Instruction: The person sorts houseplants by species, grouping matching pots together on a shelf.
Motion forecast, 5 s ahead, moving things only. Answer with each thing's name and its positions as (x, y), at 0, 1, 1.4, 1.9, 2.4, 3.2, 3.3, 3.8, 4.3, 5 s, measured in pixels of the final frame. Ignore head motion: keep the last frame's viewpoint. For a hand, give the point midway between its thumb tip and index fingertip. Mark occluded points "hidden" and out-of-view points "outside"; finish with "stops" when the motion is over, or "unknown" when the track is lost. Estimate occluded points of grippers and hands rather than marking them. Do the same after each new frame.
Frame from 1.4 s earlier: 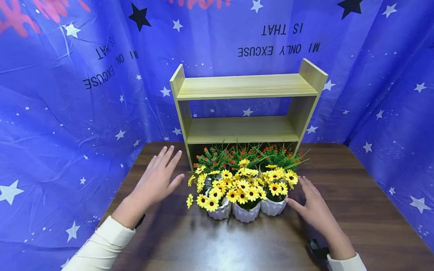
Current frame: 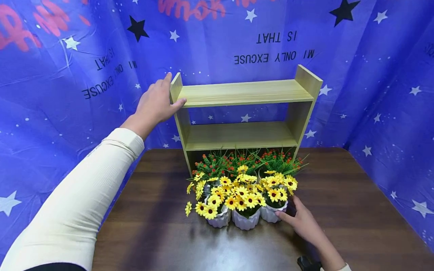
yellow daisies in white ribbed pot: (275, 199) (275, 198) (275, 197) (275, 195) (280, 189) (290, 166) (291, 163) (302, 128) (307, 90) (298, 74)
right hand: (283, 203) (277, 202) (276, 201) (278, 200) (282, 195) (296, 173) (297, 169) (305, 137) (310, 101) (302, 84)

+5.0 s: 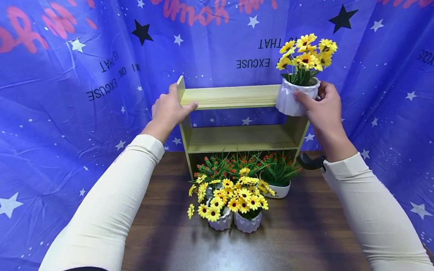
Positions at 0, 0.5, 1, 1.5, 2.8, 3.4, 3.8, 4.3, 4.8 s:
yellow daisies in white ribbed pot: (300, 78) (294, 72) (289, 68) stops
right hand: (304, 87) (299, 80) (294, 76) (291, 73) (310, 128) (314, 161) (304, 175) (290, 183) (285, 183)

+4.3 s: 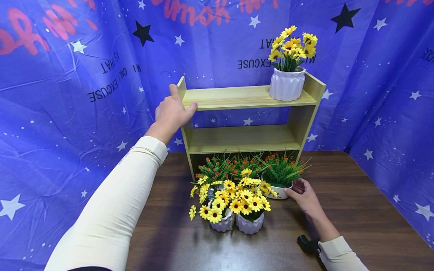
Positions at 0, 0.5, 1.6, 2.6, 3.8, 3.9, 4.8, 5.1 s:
red-flowered grass in white Life pot: (279, 177) (280, 177) (285, 176) (297, 161) (280, 135) (280, 134) (276, 126) (275, 125)
right hand: (292, 184) (287, 184) (293, 180) (306, 168) (292, 140) (291, 138) (287, 127) (285, 126)

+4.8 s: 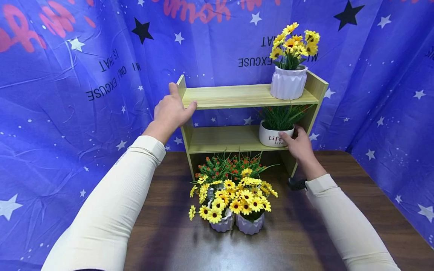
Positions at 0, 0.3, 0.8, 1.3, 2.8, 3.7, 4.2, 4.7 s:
right hand: (288, 127) (287, 125) (291, 129) (295, 148) (278, 199) (258, 219) (252, 215) (252, 215)

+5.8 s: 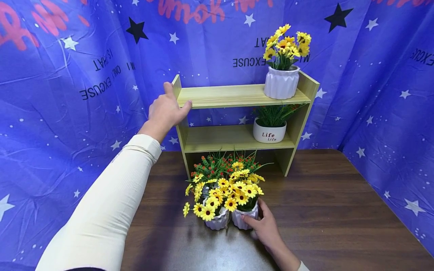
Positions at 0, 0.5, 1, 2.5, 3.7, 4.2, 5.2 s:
yellow daisies in white ribbed pot: (244, 199) (250, 193) (256, 185) (270, 103) (255, 73) (250, 69) (247, 67)
right hand: (249, 207) (256, 201) (261, 192) (275, 108) (260, 83) (255, 79) (254, 76)

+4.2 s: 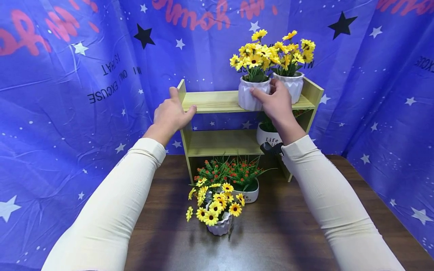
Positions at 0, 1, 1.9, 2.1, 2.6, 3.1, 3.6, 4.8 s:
red-flowered grass in white Life pot: (244, 181) (244, 181) (244, 181) (244, 181) (244, 181) (245, 180) (247, 180) (258, 165)
right hand: (259, 84) (259, 82) (282, 166) (277, 174) (257, 186) (252, 186) (253, 186) (268, 171)

